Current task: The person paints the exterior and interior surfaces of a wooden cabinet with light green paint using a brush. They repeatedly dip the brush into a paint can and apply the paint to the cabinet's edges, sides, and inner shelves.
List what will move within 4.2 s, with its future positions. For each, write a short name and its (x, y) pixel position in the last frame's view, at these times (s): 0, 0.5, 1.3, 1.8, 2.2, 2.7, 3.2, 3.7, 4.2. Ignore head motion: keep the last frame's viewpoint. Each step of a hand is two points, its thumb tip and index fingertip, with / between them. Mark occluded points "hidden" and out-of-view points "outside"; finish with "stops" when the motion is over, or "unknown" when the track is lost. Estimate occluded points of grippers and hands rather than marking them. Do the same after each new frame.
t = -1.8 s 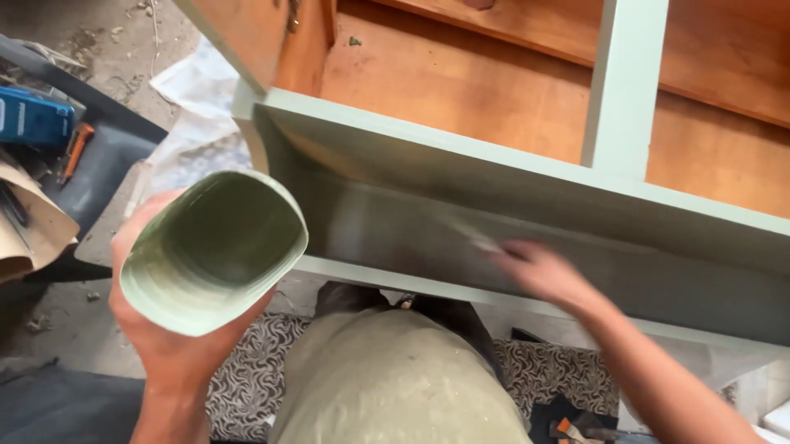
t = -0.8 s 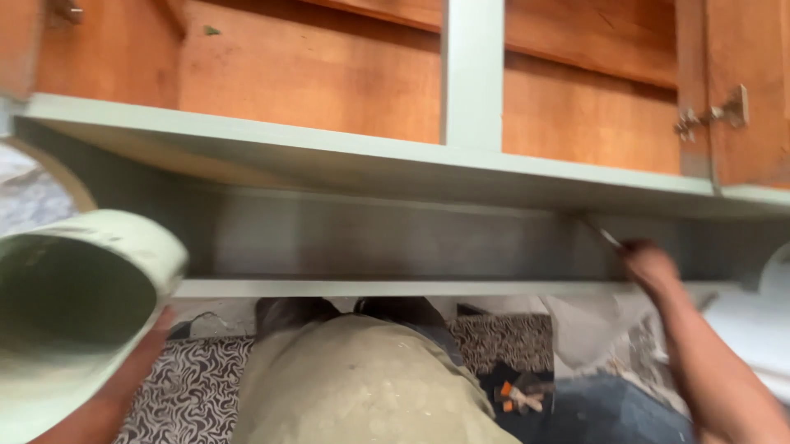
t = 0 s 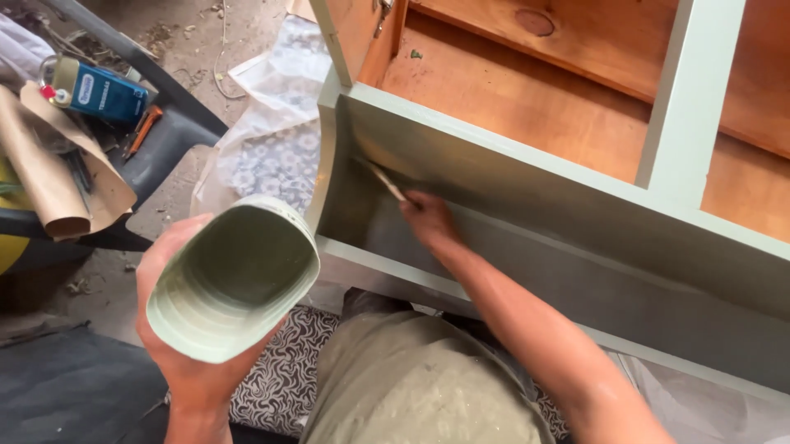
cut plastic paint container: (233, 280) (217, 270) (217, 270) (220, 268) (237, 264) (232, 260) (318, 235) (340, 233) (339, 241)
white-handled paintbrush: (388, 184) (388, 182) (522, 230) (459, 201) (426, 173) (408, 193) (598, 272) (708, 311) (467, 197)
left hand: (291, 303)/(182, 233) (273, 290)/(165, 226) (266, 281)/(165, 225) (267, 284)/(172, 225) (282, 280)/(196, 215) (295, 294)/(205, 212) (361, 271)/(297, 184) (387, 270)/(324, 182) (387, 276)/(323, 189)
right hand: (408, 206)/(401, 205) (410, 210)/(412, 216) (519, 263)/(516, 268) (461, 233)/(457, 220) (444, 215)/(443, 198) (435, 231)/(432, 213) (597, 309)/(597, 290) (693, 328)/(690, 323) (501, 244)/(489, 232)

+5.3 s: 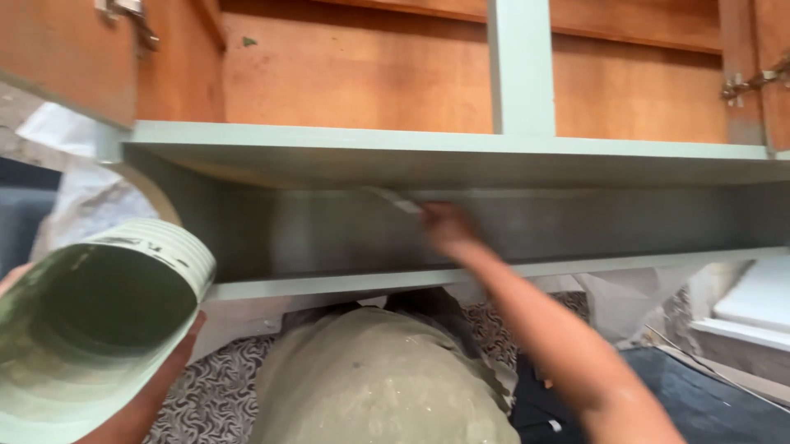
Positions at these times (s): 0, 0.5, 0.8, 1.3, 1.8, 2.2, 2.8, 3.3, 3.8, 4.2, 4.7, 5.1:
cut plastic paint container: hidden hidden hidden (489, 245) (495, 238) (504, 243) (502, 244) (272, 330) (265, 314) (200, 361) (229, 329) (200, 369)
white-handled paintbrush: (400, 202) (551, 222) (543, 201) (701, 222) (563, 236) (557, 239) (620, 240) (371, 211) (572, 220) (357, 195) (583, 226) (382, 192)
right hand: (427, 223)/(420, 213) (577, 239)/(573, 233) (569, 210)/(559, 207) (757, 260)/(739, 233) (615, 253)/(598, 230) (600, 253)/(592, 243) (692, 265)/(672, 246) (407, 223)/(413, 240) (587, 238)/(583, 255) (399, 213)/(391, 221) (607, 244)/(607, 256) (407, 210)/(405, 226)

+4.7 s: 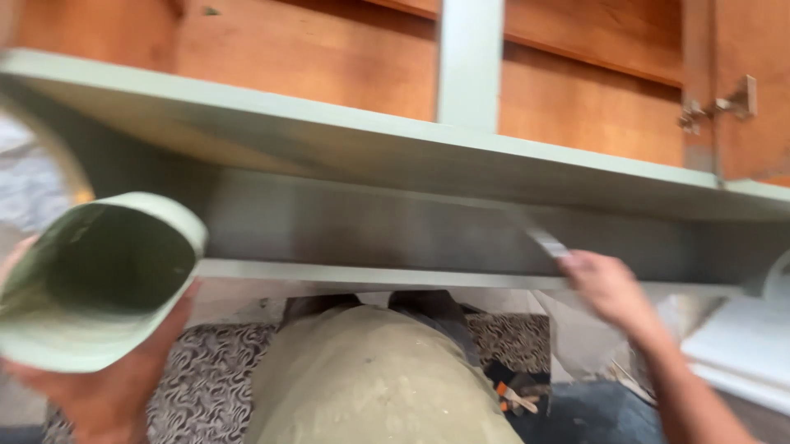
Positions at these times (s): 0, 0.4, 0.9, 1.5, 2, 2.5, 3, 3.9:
cut plastic paint container: (101, 281) (48, 317) (33, 323) outside outside (32, 318) (67, 321) (60, 318)
white-handled paintbrush: (543, 239) (337, 177) (395, 217) (409, 217) (512, 215) (333, 170) (193, 175) (199, 128)
left hand: (191, 296)/(41, 243) (158, 302)/outside (126, 307)/outside (104, 321)/outside (106, 314)/outside (114, 305)/outside (114, 310)/outside (89, 318)/outside
right hand: (564, 259)/(564, 273) (362, 199)/(359, 216) (418, 233)/(412, 224) (429, 228)/(428, 244) (509, 230)/(521, 259) (347, 185)/(366, 217) (242, 200)/(249, 219) (230, 160)/(222, 171)

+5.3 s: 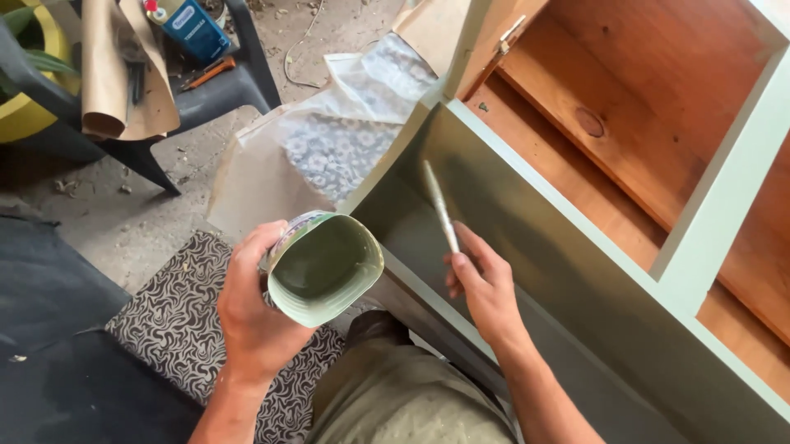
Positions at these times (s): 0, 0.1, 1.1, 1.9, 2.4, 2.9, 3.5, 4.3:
cut plastic paint container: (323, 268) (324, 267) (336, 260) (339, 240) (335, 245) (345, 245) (421, 250) outside
white-handled paintbrush: (442, 212) (431, 206) (473, 218) (478, 228) (468, 242) (465, 269) (541, 352) outside
left hand: (328, 280)/(276, 230) (328, 282)/(275, 231) (344, 280)/(291, 224) (350, 269)/(301, 208) (348, 267)/(297, 208) (358, 261)/(314, 205) (434, 278)/(417, 207) outside/(702, 434)
right hand: (456, 255)/(451, 227) (449, 246)/(447, 217) (472, 244)/(470, 225) (478, 261)/(474, 247) (471, 280)/(470, 264) (478, 304)/(477, 288) (548, 411)/(555, 376) outside

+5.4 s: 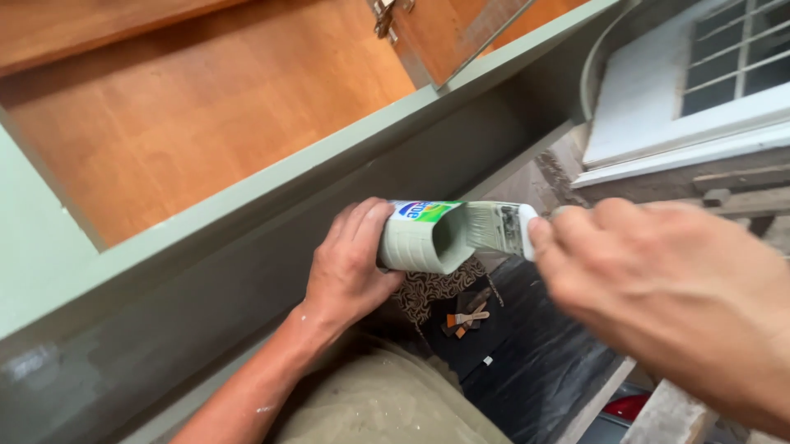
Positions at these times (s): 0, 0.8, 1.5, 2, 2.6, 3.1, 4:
cut plastic paint container: (426, 236) (402, 244) (360, 258) (374, 255) (377, 252) (381, 253) (394, 253)
white-handled paintbrush: (506, 229) (567, 88) (567, 60) (520, 109) (566, 64) (615, 33) (597, 52)
left hand: (390, 264)/(392, 208) (394, 275)/(383, 210) (341, 276)/(335, 233) (356, 271)/(347, 230) (359, 267)/(350, 229) (360, 258)/(358, 227) (374, 260)/(369, 223)
right hand: (588, 270)/(539, 223) (550, 120)/(556, 106) (555, 88)/(556, 76) (518, 123)/(517, 115) (565, 79)/(560, 70) (617, 53)/(614, 43) (593, 86)/(593, 73)

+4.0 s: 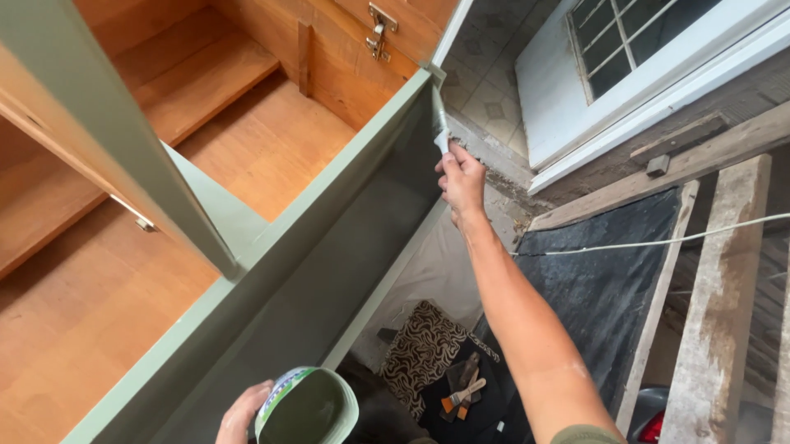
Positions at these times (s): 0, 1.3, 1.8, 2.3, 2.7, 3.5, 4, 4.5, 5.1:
cut plastic paint container: (306, 407) (302, 411) (291, 416) (288, 419) (286, 411) (279, 409) (291, 408) (300, 410) (313, 423)
white-handled paintbrush: (441, 126) (389, 199) (394, 215) (356, 258) (363, 211) (408, 163) (436, 126) (428, 144) (397, 154)
left hand: (283, 429)/(269, 386) (279, 443)/(269, 398) outside/(260, 406) (258, 443)/(254, 407) (252, 441)/(249, 403) (244, 438)/(241, 396) (270, 433)/(260, 390) (266, 435)/(265, 395) outside/(277, 401)
right hand: (449, 157)/(448, 142) (396, 221)/(396, 204) (390, 236)/(387, 222) (354, 266)/(355, 257) (368, 227)/(360, 227) (412, 179)/(410, 172) (444, 165)/(436, 142) (426, 187)/(427, 165) (393, 193)/(399, 169)

